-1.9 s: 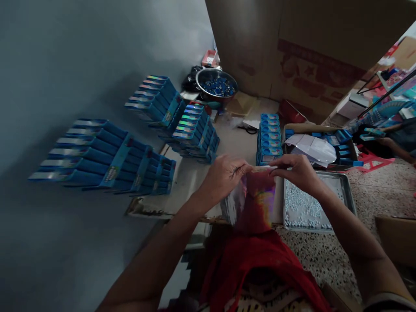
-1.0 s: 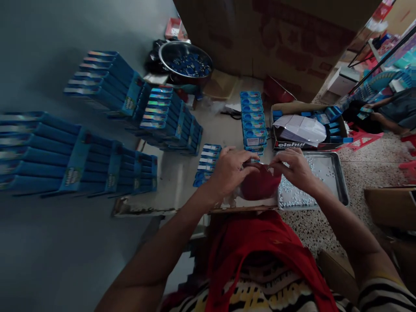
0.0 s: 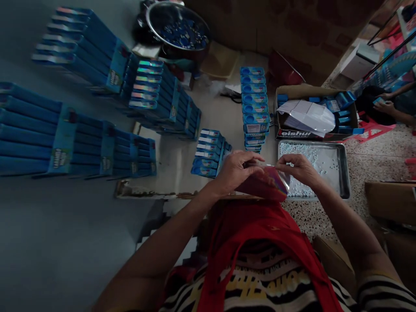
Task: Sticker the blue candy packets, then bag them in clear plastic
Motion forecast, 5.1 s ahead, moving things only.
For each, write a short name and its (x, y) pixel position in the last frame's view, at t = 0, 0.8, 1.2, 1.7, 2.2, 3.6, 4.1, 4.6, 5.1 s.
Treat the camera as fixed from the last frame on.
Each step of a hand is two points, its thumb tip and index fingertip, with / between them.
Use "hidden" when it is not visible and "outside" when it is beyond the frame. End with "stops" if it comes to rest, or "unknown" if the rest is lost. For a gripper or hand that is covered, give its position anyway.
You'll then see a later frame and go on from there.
holographic sticker sheet: (266, 183) (265, 177) (265, 174) (252, 173) (248, 175) (234, 185) (232, 193) (230, 188) (231, 182)
left hand: (264, 169)/(264, 162) (258, 162)/(259, 165) (253, 160)/(256, 163) (243, 162)/(249, 167) (242, 161)/(245, 162) (227, 157)/(227, 160) (225, 155)/(223, 159) (226, 153)/(224, 157) (225, 153)/(225, 156)
right hand: (274, 166)/(276, 172) (267, 163)/(266, 168) (267, 160)/(264, 164) (259, 160)/(254, 162) (253, 160)/(249, 164) (235, 161)/(231, 155) (232, 168)/(227, 164) stops

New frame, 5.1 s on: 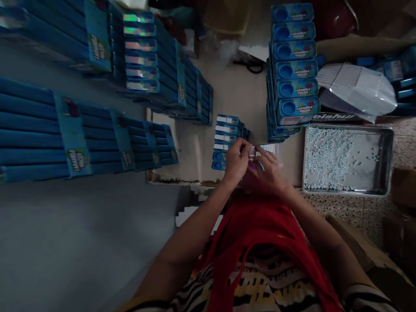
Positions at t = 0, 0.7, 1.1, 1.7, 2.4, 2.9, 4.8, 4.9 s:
holographic sticker sheet: (255, 173) (254, 177) (253, 178) (254, 186) stops
holographic sticker strip: hidden hidden hidden (248, 171) (224, 174) (216, 175) (222, 156) (216, 157)
holographic sticker strip: hidden hidden hidden (257, 184) (235, 189) (232, 192) (231, 169) (228, 171)
left hand: (251, 145)/(250, 149) (247, 145)/(245, 150) (245, 145)/(242, 150) (253, 123)/(250, 121) (226, 164)/(229, 160) (197, 158)/(222, 169) (219, 155)/(213, 156) (205, 158)/(205, 161)
right hand: (257, 160)/(252, 161) (252, 158)/(248, 159) (252, 163)/(247, 161) (252, 171)/(259, 172) (224, 176)/(238, 178) (222, 179)/(236, 180) (227, 154)/(242, 159) (226, 155)/(240, 162)

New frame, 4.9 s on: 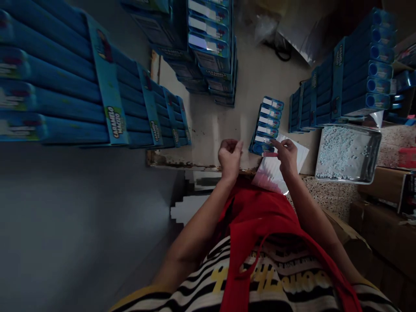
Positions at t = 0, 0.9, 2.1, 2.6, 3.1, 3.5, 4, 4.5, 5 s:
holographic sticker sheet: (270, 174) (270, 174) (270, 174) (270, 174) (279, 164) (274, 165) (280, 168) (275, 172) (275, 172)
bundle of blue candy packets: (266, 127) (266, 127) (269, 129) outside (193, 11) stops
holographic sticker strip: (261, 140) (261, 140) (261, 140) outside outside hidden hidden hidden hidden
holographic sticker strip: (269, 154) (257, 149) (264, 149) (213, 31) outside hidden hidden hidden hidden
left hand: (245, 140)/(239, 143) (253, 146)/(245, 149) unknown
right hand: (272, 138)/(282, 146) (265, 147)/(275, 149) (275, 127)/(268, 121) unknown

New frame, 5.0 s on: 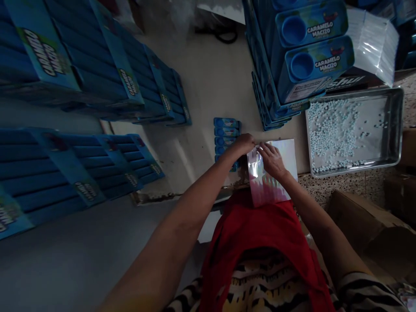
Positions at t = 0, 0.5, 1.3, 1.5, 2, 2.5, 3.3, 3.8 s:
holographic sticker strip: hidden hidden (262, 157) (259, 156) (225, 128) (226, 120) (229, 121) (221, 121)
holographic sticker strip: hidden hidden (271, 170) (268, 169) (233, 140) (236, 132) (239, 132) (239, 133)
left hand: (253, 146)/(254, 149) (253, 148)/(255, 150) (248, 134)/(257, 141) (243, 140)/(255, 150) (215, 125)/(216, 128) (220, 117)/(217, 119) (225, 118)/(220, 122) (209, 125)/(216, 133)
right hand: (264, 157)/(256, 150) (265, 160)/(257, 151) (269, 157)/(272, 161) (264, 154)/(268, 158) (229, 124)/(233, 128) (231, 117)/(234, 120) (235, 118)/(243, 122) (228, 113)/(242, 120)

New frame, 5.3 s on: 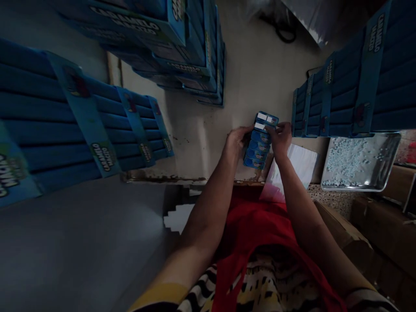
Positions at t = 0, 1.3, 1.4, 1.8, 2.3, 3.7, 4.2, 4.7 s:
holographic sticker strip: hidden hidden hidden hidden (289, 163) (258, 137) (255, 135) (258, 136)
left hand: (255, 125)/(251, 130) (280, 148)/(279, 149) (279, 148)/(279, 149) (284, 149)/(284, 149) (282, 145)/(282, 147) unknown
right hand: (270, 126)/(277, 125) (291, 156)/(291, 148) (289, 154)/(288, 147) (290, 155)/(288, 147) (289, 167)/(288, 164) (264, 136)/(264, 140) (263, 135)/(263, 138) (268, 133)/(276, 138)

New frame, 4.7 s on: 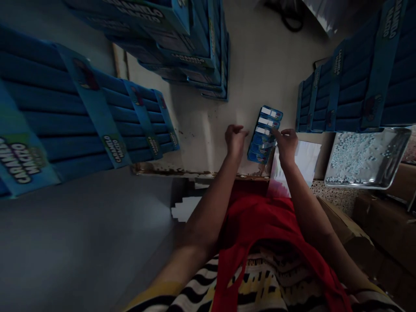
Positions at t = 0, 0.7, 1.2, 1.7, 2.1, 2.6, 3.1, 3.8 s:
holographic sticker sheet: (280, 176) (280, 176) (280, 176) (280, 176) (289, 173) (289, 170) (285, 170) (285, 173)
holographic sticker strip: (268, 145) (256, 144) (256, 139) (257, 140) stops
left hand: (248, 129)/(245, 129) (251, 139)/(247, 142) (249, 135)/(247, 137) unknown
right hand: (271, 128)/(280, 133) (266, 141)/(276, 139) (265, 138)/(274, 134) (266, 139)/(275, 138) (301, 154)/(300, 151) (301, 153)/(299, 144) (295, 165)/(291, 160) (300, 173)/(300, 175)

